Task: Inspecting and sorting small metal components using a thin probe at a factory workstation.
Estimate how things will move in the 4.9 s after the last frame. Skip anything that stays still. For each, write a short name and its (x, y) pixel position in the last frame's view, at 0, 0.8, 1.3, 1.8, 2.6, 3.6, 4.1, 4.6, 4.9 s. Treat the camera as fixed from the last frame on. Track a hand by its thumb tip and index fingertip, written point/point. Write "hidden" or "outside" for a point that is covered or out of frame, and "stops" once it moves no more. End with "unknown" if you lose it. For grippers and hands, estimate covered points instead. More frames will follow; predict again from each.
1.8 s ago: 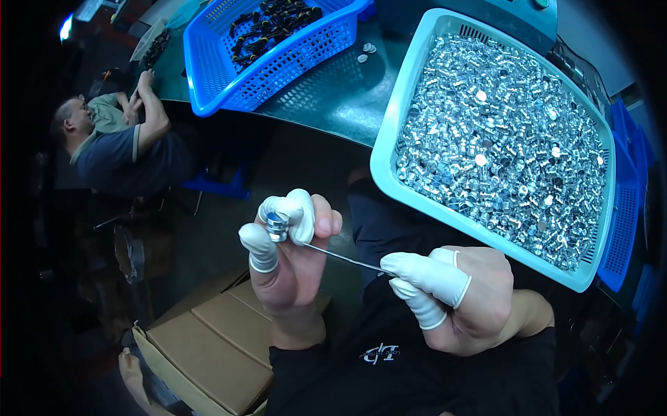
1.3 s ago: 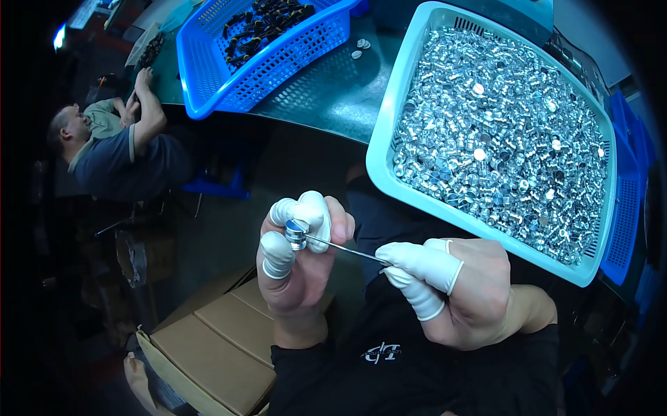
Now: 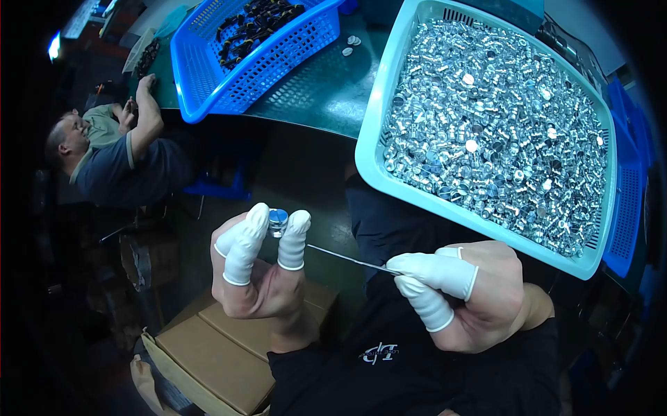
thin metal probe: (350, 260) (329, 245) (339, 256) (352, 277) (360, 261) (405, 230) (453, 211) (455, 226) (472, 252)
small silver metal component: (277, 222) (293, 234) (303, 251) (321, 283) (331, 260) (264, 216) (230, 192) (240, 189) (248, 201)
left hand: (305, 218)/(262, 210) (317, 223)/(284, 223) (324, 279)/(288, 246) (331, 303)/(321, 271) (343, 281)/(338, 244) (348, 221)/(358, 202) (187, 203)/(225, 161) (196, 177)/(255, 192) (195, 190)/(259, 208)
right hand: (406, 275)/(402, 260) (379, 263)/(375, 255) (383, 263)/(379, 257) (393, 273)/(386, 283) (414, 272)/(391, 256) (468, 255)/(453, 235) (475, 228)/(478, 213) (478, 241)/(480, 227) (486, 264)/(490, 249)

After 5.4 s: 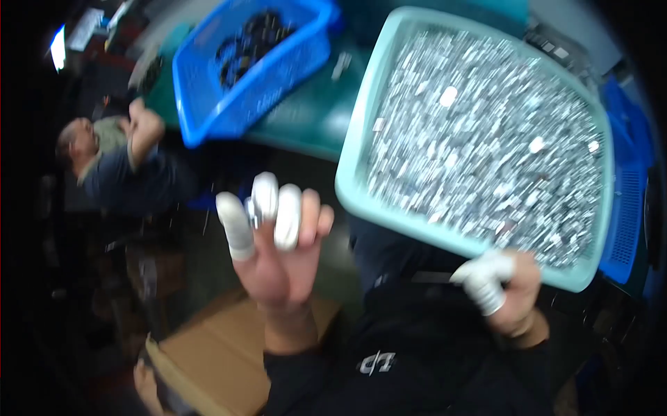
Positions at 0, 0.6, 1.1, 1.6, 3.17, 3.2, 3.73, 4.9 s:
thin metal probe: (436, 279) (459, 248) (444, 236) (429, 244) (432, 240) (431, 242) (430, 242) (560, 241)
small silver metal component: (253, 212) (354, 172) (369, 187) (366, 188) (291, 113) (299, 116) (325, 117) (308, 129)
left hand: (213, 199)/(264, 222) (361, 182)/(346, 160) (382, 187)/(365, 178) (367, 197)/(358, 183) (289, 125)/(283, 119) (304, 119)/(297, 115) (322, 119)/(317, 114) (272, 130)/(329, 115)
right hand: (458, 280)/(462, 275) (480, 255)/(481, 255) (459, 241)/(463, 243) (448, 250)/(453, 252) (446, 256)/(451, 247) (448, 255)/(454, 246) (444, 261)/(448, 251) (552, 266)/(554, 245)

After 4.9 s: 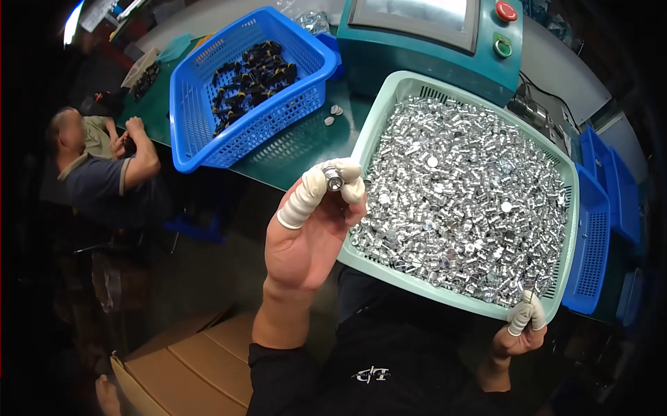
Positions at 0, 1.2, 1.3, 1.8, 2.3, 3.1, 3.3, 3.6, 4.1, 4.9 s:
thin metal probe: (533, 288) (525, 279) (523, 279) (509, 278) (471, 288) (417, 259) (419, 277) (420, 270) (391, 271) (426, 275)
small silver metal component: (333, 179) (358, 204) (365, 206) (394, 210) (482, 239) (412, 241) (400, 251) (402, 252) (377, 254) (359, 207)
left hand: (299, 174)/(354, 169) (314, 179)/(378, 211) (320, 182)/(383, 211) (337, 202)/(370, 215) (412, 237)/(430, 203) (406, 254)/(408, 230) (401, 257)/(408, 237) (397, 261)/(404, 241) (374, 269)/(370, 251) (316, 205)/(315, 197)
right hand: (524, 309)/(527, 291) (521, 303)/(526, 287) (517, 303)/(521, 290) (506, 296)/(513, 286) (480, 311)/(494, 295) (444, 283)/(449, 270) (443, 290)/(443, 278) (440, 284)/(442, 273) (420, 302)/(416, 280) (442, 302)/(451, 284)

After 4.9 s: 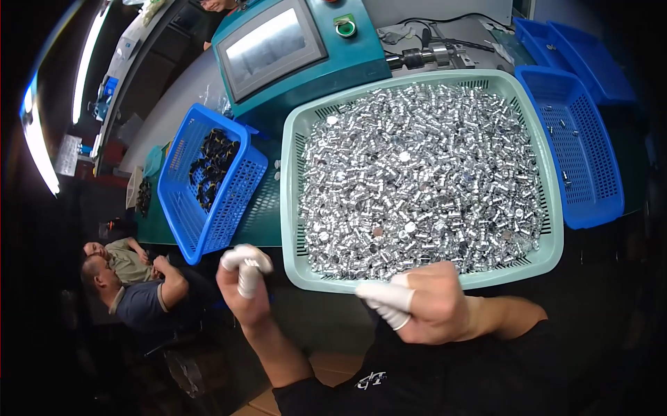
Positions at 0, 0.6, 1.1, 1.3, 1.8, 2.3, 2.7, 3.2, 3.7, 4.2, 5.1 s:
thin metal probe: (340, 287) (393, 251) (407, 292) (412, 306) (446, 296) (463, 271) (470, 253) (386, 276) (340, 319) (292, 328) (280, 327)
small silver metal component: (253, 263) (261, 222) (462, 170) (544, 151) (576, 129) (576, 129) (576, 129) hidden hidden hidden hidden
small silver metal component: hidden hidden hidden hidden hidden hidden hidden (280, 300) (290, 315) (265, 317) (263, 322)
left hand: (250, 266)/(254, 259) (270, 215)/(262, 214) (451, 149)/(458, 126) (551, 153)/(550, 146) (426, 119)/(421, 99) (443, 149)/(450, 134) (442, 153)/(448, 136) (286, 305)/(276, 290) (292, 322)/(286, 302) (258, 323)/(262, 301) (256, 329)/(259, 307)
right hand: (374, 302)/(366, 287) (420, 266)/(415, 250) (426, 298)/(420, 279) (431, 322)/(432, 317) (470, 310)/(474, 307) (476, 277)/(482, 263) (479, 264)/(482, 256) (404, 288)/(406, 280) (363, 329)/(359, 325) (318, 332)/(304, 328) (305, 330)/(289, 325)

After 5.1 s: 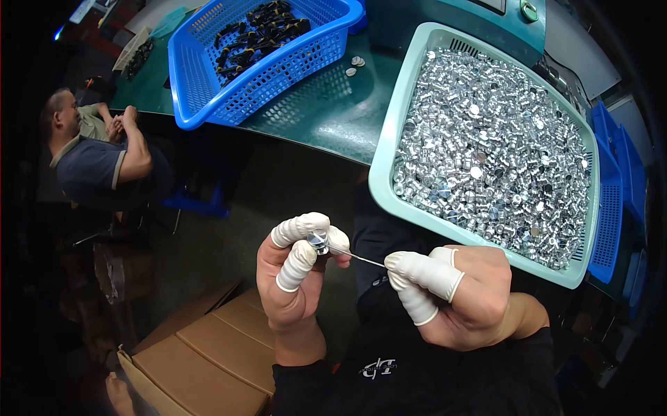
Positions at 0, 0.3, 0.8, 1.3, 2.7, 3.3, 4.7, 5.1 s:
thin metal probe: (362, 259) (351, 260) (346, 289) (365, 266) (299, 248) (313, 249) (307, 257) (313, 261)
small silver metal component: (318, 242) (318, 248) (312, 282) (330, 260) (239, 225) (276, 226) (241, 229) (249, 243)
left hand: (303, 252)/(317, 215) (311, 261)/(313, 229) (310, 294)/(314, 274) (327, 277)/(333, 247) (221, 239)/(246, 208) (245, 245)/(285, 212) (210, 242)/(238, 197) (204, 263)/(244, 187)
right hand: (402, 272)/(399, 259) (393, 273)/(388, 265) (384, 297)/(379, 289) (399, 279)/(395, 267) (345, 265)/(338, 254) (359, 268)/(352, 251) (368, 278)/(360, 258) unknown

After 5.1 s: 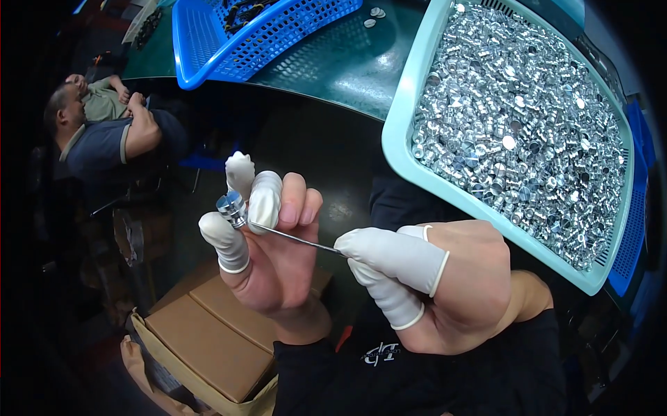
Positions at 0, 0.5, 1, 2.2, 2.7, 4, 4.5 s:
thin metal probe: (303, 231) (309, 240) (342, 233) (387, 227) (367, 204) (351, 230) (363, 206)
small silver metal component: (232, 208) (259, 211) (287, 204) (323, 202) (326, 191) (316, 225) (336, 199)
left hand: (184, 231)/(228, 144) (196, 236)/(268, 164) (244, 228)/(294, 177) (323, 224)/(323, 191) (328, 207)/(325, 179) (330, 248)/(322, 219) (359, 215)/(343, 182)

